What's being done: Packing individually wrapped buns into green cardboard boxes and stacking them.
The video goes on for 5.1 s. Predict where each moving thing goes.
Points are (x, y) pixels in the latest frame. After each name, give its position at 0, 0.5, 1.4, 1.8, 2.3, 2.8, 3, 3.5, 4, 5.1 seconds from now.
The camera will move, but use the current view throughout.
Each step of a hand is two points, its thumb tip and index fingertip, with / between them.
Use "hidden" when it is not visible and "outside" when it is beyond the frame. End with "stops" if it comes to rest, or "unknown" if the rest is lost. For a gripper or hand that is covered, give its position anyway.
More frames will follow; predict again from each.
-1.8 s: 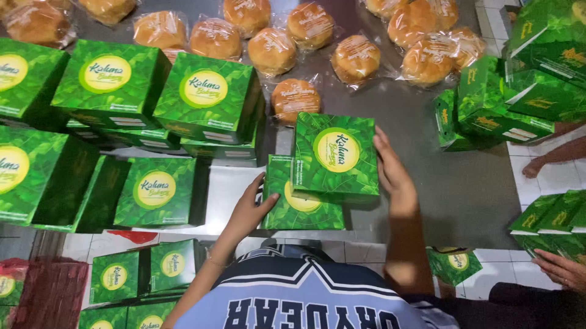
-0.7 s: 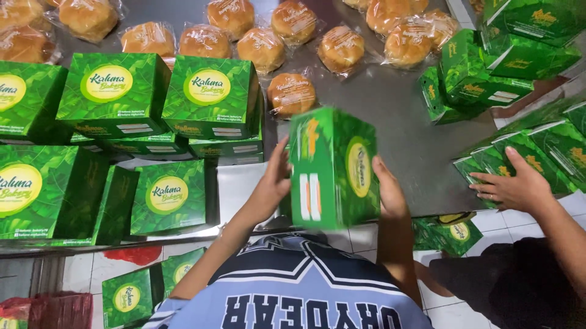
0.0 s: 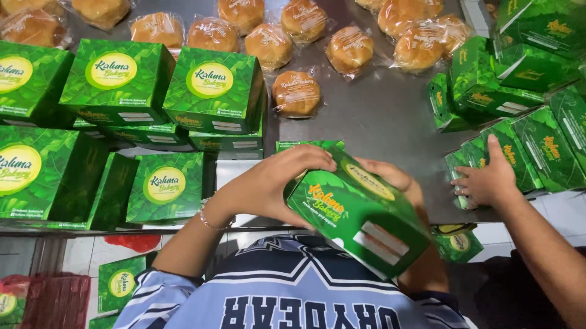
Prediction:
green bakery box: (357, 212) (356, 115) (287, 118) (280, 129) (299, 122) (309, 133) (308, 137) (314, 141) (321, 142) (319, 175)
plastic-wrapped bun: (296, 93) (296, 93) (296, 93) (310, 91) (457, 151) (321, 161) (308, 165) (298, 178) (314, 178) hidden
left hand: (312, 229)/(333, 167) (336, 162)/(312, 119) (215, 124)/(165, 107) (210, 130)/(170, 112) (257, 102)/(225, 81) (294, 90)/(261, 60) (305, 97)/(273, 65) (311, 99)/(276, 65) (258, 153)/(257, 121) (290, 181)/(268, 155)
right hand: (362, 159)/(339, 166) (358, 159)/(375, 124) (314, 92)/(316, 104) (334, 98)/(333, 99) (488, 138)/(470, 111) (367, 185)/(375, 173) (327, 165)/(348, 135) (309, 173)/(325, 158) (359, 139)/(361, 128) (342, 180)/(347, 153)

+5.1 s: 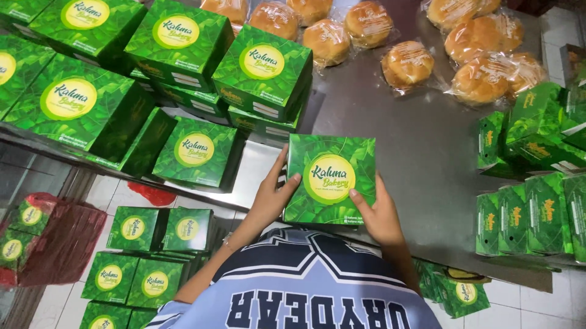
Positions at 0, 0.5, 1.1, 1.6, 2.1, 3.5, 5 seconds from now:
green bakery box: (330, 181) (211, 155) (165, 141) stops
green bakery box: (308, 175) (308, 175) (308, 175) (301, 168) (342, 142) (316, 112) (313, 154)
plastic-wrapped bun: (407, 65) (407, 65) (407, 65) (407, 65) (407, 65) (420, 120) (308, 188)
left hand: (299, 178)/(285, 146) (196, 145)/(172, 118) (255, 173)/(254, 154) (278, 178)/(265, 147) (302, 175)/(283, 133) (264, 151)/(229, 117) (267, 163)/(274, 137)
right hand: (352, 192)/(364, 166) (235, 162)/(260, 137) (355, 174)/(359, 176) (338, 182)/(348, 167) (337, 186)/(377, 160) (450, 112)/(453, 112) (354, 161)/(354, 166)

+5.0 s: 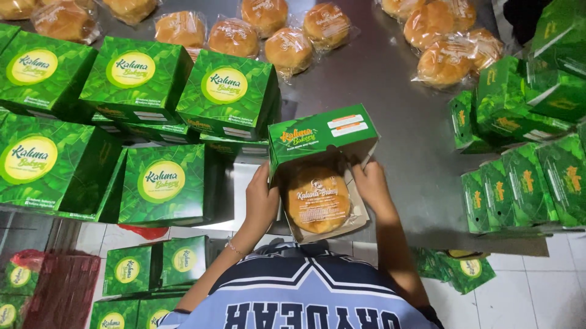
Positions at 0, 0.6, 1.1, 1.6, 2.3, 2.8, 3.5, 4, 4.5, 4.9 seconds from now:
green bakery box: (320, 172) (325, 195) (326, 196) (321, 192) (147, 173) stops
green bakery box: (345, 199) (345, 199) (345, 199) (345, 199) (345, 199) (319, 181) (334, 169) (345, 140) (339, 128) (347, 149)
plastic-wrapped bun: (288, 50) (288, 50) (288, 50) (288, 50) (288, 50) (288, 50) (288, 50) (288, 50) (301, 35) (344, 106)
left hand: (272, 184)/(274, 157) (274, 185)/(280, 163) (306, 206)/(284, 182) (296, 206)/(276, 181) (152, 175)/(124, 166) (298, 190)/(281, 170) (310, 193)/(289, 157) (312, 203)/(293, 165) (316, 206)/(298, 169) (311, 213)/(306, 177)
right hand: (355, 164)/(356, 169) (356, 172)/(350, 154) (347, 197)/(359, 170) (345, 198)/(355, 166) (291, 176)/(287, 155) (340, 188)/(351, 176) (346, 193)/(362, 168) (347, 74)/(339, 79) (324, 44)/(325, 49) (380, 93)/(378, 100)

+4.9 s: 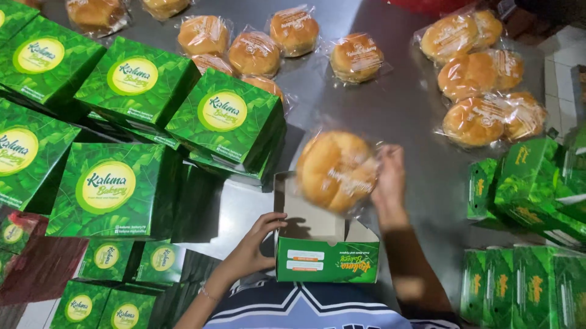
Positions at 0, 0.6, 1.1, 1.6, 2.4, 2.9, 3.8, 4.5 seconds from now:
green bakery box: (322, 236) (316, 238) (317, 244) (307, 232) (302, 228) (307, 236) (292, 256) (267, 245)
plastic-wrapped bun: (337, 171) (301, 213) (290, 220) (292, 212) hidden hidden hidden hidden
left hand: (285, 263)/(288, 224) (279, 261)/(280, 222) (280, 274)/(282, 229) (281, 258)/(259, 216) (276, 222)/(263, 203) (280, 227)/(272, 211) (276, 256)/(266, 227) (250, 242)/(232, 216)
right hand: (388, 147)/(385, 153) (333, 181)/(332, 179) (300, 222)/(294, 212) (344, 251)/(359, 213) (329, 217)/(333, 212) (334, 229)/(346, 221) (305, 229)/(303, 202) (299, 260)/(325, 245)

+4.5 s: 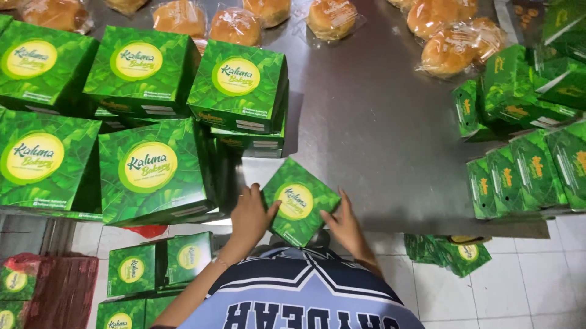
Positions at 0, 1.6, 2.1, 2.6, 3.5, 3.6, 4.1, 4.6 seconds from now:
green bakery box: (297, 201) (244, 186) stops
green bakery box: hidden hidden hidden hidden (383, 174) (375, 174) (324, 177) (327, 163)
left hand: (279, 203)/(256, 184) (375, 121)/(364, 98) outside outside (351, 118)/(356, 103) (345, 155)/(355, 108) (306, 171)/(284, 131) (309, 170)/(274, 134)
right hand: (327, 212)/(347, 195) outside unknown

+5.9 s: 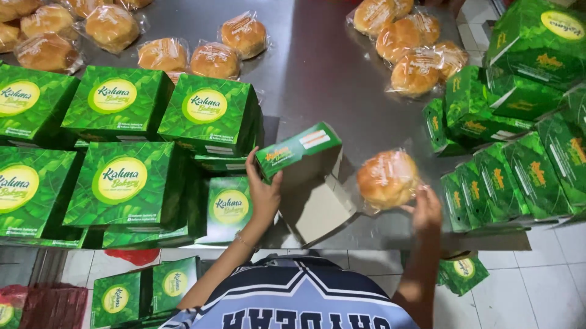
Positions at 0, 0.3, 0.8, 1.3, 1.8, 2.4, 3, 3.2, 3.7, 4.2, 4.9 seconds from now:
green bakery box: (305, 183) (306, 175) (321, 179) (325, 177) (327, 175) (323, 197) (324, 194) (294, 199) (232, 198) (223, 209) (223, 209)
plastic-wrapped bun: (388, 180) (395, 199) (327, 203) (323, 207) (325, 198) hidden hidden hidden hidden hidden hidden
left hand: (283, 170)/(256, 148) (287, 164)/(256, 144) (302, 167)/(280, 143) (301, 187)/(281, 158) (285, 170)/(291, 153) (297, 188)/(285, 172) (315, 203)/(288, 180) (289, 207)/(254, 177) (234, 204)/(221, 186) (288, 183)/(284, 157) outside
right hand: (422, 187)/(413, 184) (430, 228)/(429, 222) (335, 221)/(341, 216) (334, 192)/(347, 186) (364, 170)/(360, 168) (359, 189)/(359, 172) (341, 201)/(346, 188) (321, 211)/(326, 188) (265, 216)/(271, 185) (426, 203)/(423, 173) outside

